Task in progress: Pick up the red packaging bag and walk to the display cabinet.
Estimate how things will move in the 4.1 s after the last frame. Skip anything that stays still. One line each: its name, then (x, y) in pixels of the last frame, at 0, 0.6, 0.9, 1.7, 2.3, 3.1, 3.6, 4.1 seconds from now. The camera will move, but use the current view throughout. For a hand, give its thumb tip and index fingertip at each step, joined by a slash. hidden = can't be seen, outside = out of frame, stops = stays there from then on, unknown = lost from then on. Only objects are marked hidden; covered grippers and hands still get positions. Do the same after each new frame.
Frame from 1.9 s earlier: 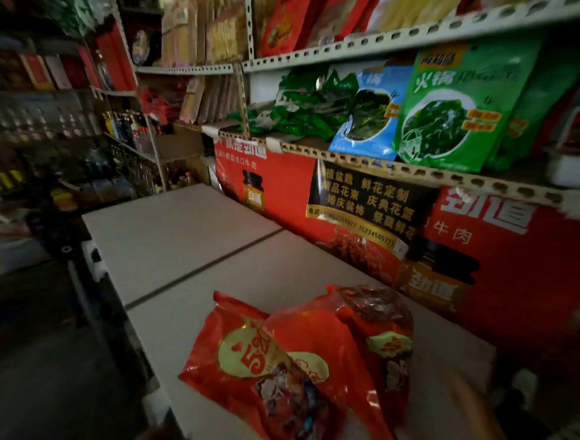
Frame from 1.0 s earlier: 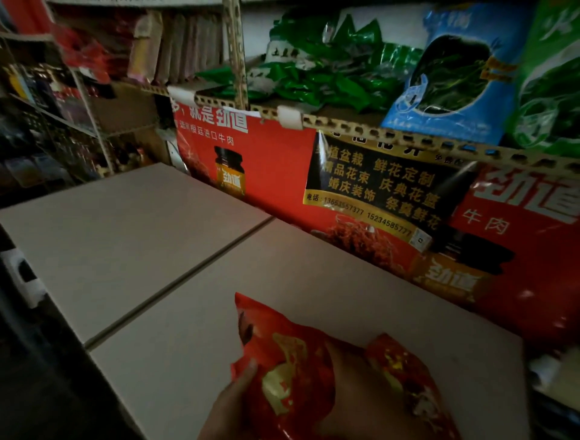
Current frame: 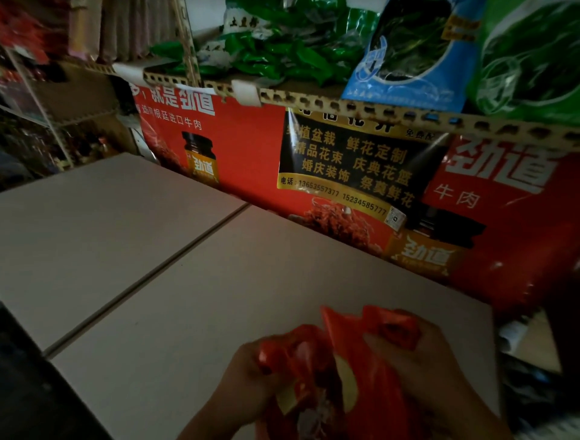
red candy bag: (299, 386) (308, 434) outside hidden hidden hidden hidden hidden
red candy bag: (372, 377) (360, 416) outside hidden hidden hidden hidden hidden
left hand: (301, 370)/(299, 334) (332, 396)/(317, 383) outside unknown
right hand: (358, 343)/(363, 321) (324, 395)/(328, 358) outside unknown

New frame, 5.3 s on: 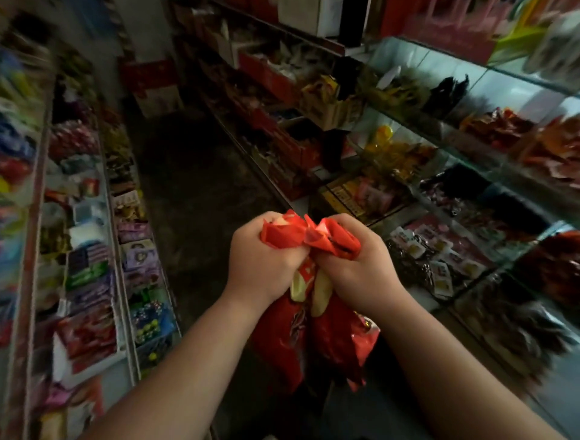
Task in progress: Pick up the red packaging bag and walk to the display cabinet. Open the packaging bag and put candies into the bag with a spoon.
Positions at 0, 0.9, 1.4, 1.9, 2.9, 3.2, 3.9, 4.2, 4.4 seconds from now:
red candy bag: (283, 313) (308, 102) (345, 82) (446, 158) (427, 183) (421, 206) (412, 215) (414, 213) (408, 206)
red candy bag: (337, 313) (328, 132) (357, 120) (456, 185) (438, 214) (435, 223) (435, 239) (425, 245) (428, 242)
left hand: (313, 237)/(301, 242) (332, 118)/(326, 111) (368, 112)/(364, 109) (451, 181)/(447, 172) (437, 199)/(435, 192) (434, 212)/(434, 204) (410, 230)/(410, 223) (410, 233)/(414, 217) (425, 244)/(428, 238)
right hand: (315, 250)/(314, 240) (333, 121)/(334, 114) (365, 116)/(367, 108) (452, 176)/(457, 175) (457, 208)/(461, 213) (470, 217)/(471, 217) (427, 236)/(435, 236) (416, 243)/(442, 247) (415, 246)/(445, 246)

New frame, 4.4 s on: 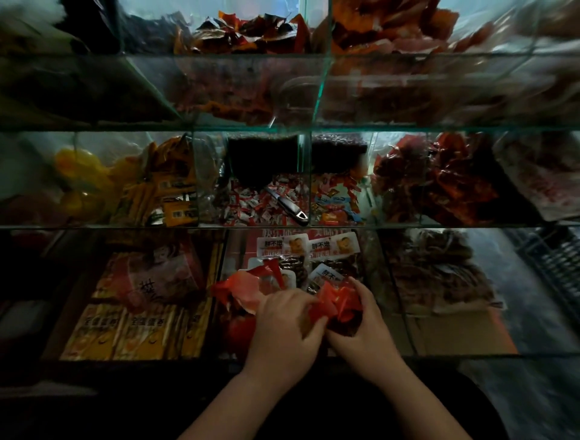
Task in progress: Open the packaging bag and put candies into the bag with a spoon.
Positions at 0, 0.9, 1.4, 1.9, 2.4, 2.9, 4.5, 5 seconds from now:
red candy bag: (333, 310) (332, 323) (345, 314) (325, 318) (334, 312) (330, 315) (330, 315) (349, 320)
metal spoon with black handle: (285, 203) (285, 203) (285, 203) (285, 203) (285, 203) (287, 205) (345, 232) (451, 295)
left hand: (331, 318)/(322, 299) (275, 305)/(279, 316) (333, 329)/(342, 282) (288, 347)/(290, 355) (305, 328)/(293, 339) (278, 293)/(276, 296) (316, 220)/(335, 229) (308, 290)/(306, 275)
right hand: (316, 331)/(344, 279) (382, 274)/(390, 302) (334, 350)/(327, 323) (358, 305)/(364, 289) (374, 278)/(382, 284) (282, 214)/(300, 201) (367, 218)/(345, 222) (504, 275)/(466, 292)

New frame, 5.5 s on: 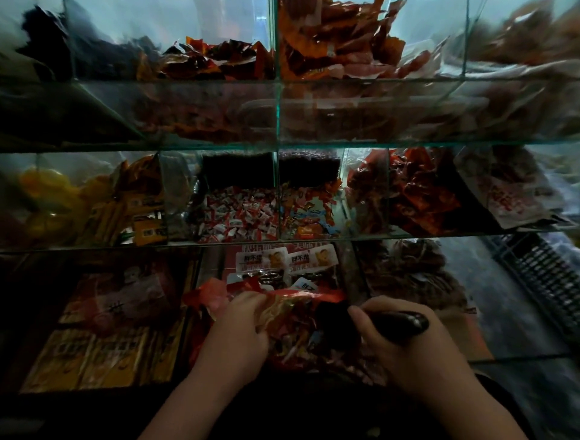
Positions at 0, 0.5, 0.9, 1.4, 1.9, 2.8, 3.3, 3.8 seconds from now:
red candy bag: (308, 331) (307, 305) (306, 318) (304, 314) (312, 315) (321, 323) (314, 316) (324, 303)
metal spoon with black handle: (376, 322) (349, 319) (362, 315) (361, 315) (364, 316) (379, 324) (382, 322) (404, 312)
left hand: (266, 323)/(277, 297) (299, 338)/(280, 273) (281, 359)/(281, 289) (278, 346)/(269, 276) (275, 355)/(290, 287) (282, 330)/(283, 286) (278, 345)/(265, 277) (321, 301)/(300, 267)
right hand: (350, 314)/(353, 324) (329, 319)/(332, 319) (345, 304)/(345, 306) (344, 303)/(340, 309) (357, 305)/(363, 320) (372, 304)/(368, 323) (387, 293)/(379, 311) (328, 276)/(307, 305)

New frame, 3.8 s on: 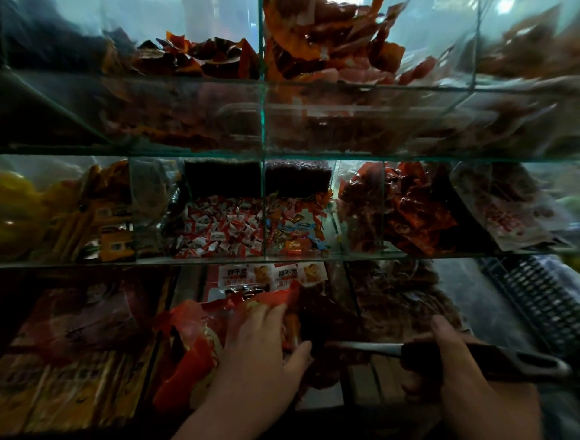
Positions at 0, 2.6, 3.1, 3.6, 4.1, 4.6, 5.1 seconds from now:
red candy bag: (313, 336) (299, 364) (285, 350) (275, 349) (273, 341) (274, 346) (287, 353)
metal spoon with black handle: (403, 351) hidden (320, 346) (318, 355) (336, 354) (347, 356) (351, 356)
left hand: (309, 333)/(287, 291) (275, 283)/(280, 273) (263, 343)/(273, 321) (255, 364)/(259, 306) (243, 374)/(259, 307) (247, 356)/(265, 311) (255, 334)/(240, 296)

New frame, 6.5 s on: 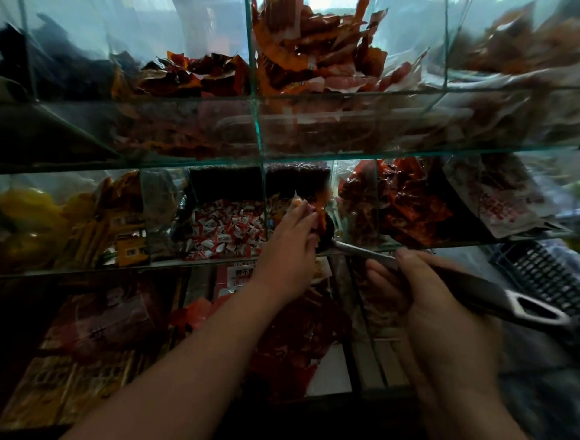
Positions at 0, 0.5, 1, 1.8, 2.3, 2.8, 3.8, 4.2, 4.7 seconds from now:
red candy bag: (299, 340) (299, 340) (286, 344) (261, 341) (266, 338) (267, 343) (297, 341) stops
metal spoon with black handle: (399, 265) (356, 253) (367, 338) (299, 341) (312, 335) (330, 340) (362, 346) (391, 273) (353, 250)
left hand: (313, 233)/(314, 207) (263, 269)/(269, 252) (249, 334)/(245, 298) (254, 358)/(225, 292) (250, 359)/(231, 296) (251, 361)/(229, 298) (274, 315)/(267, 289) (311, 239)/(306, 218) (291, 248)/(293, 234)
right hand: (393, 248)/(385, 249) (344, 262)/(345, 250) (308, 435)/(346, 389) (283, 344)/(281, 344) (294, 323)/(292, 327) (314, 319)/(311, 325) (321, 345)/(332, 361) (366, 268)/(358, 269) (339, 249)/(338, 239)

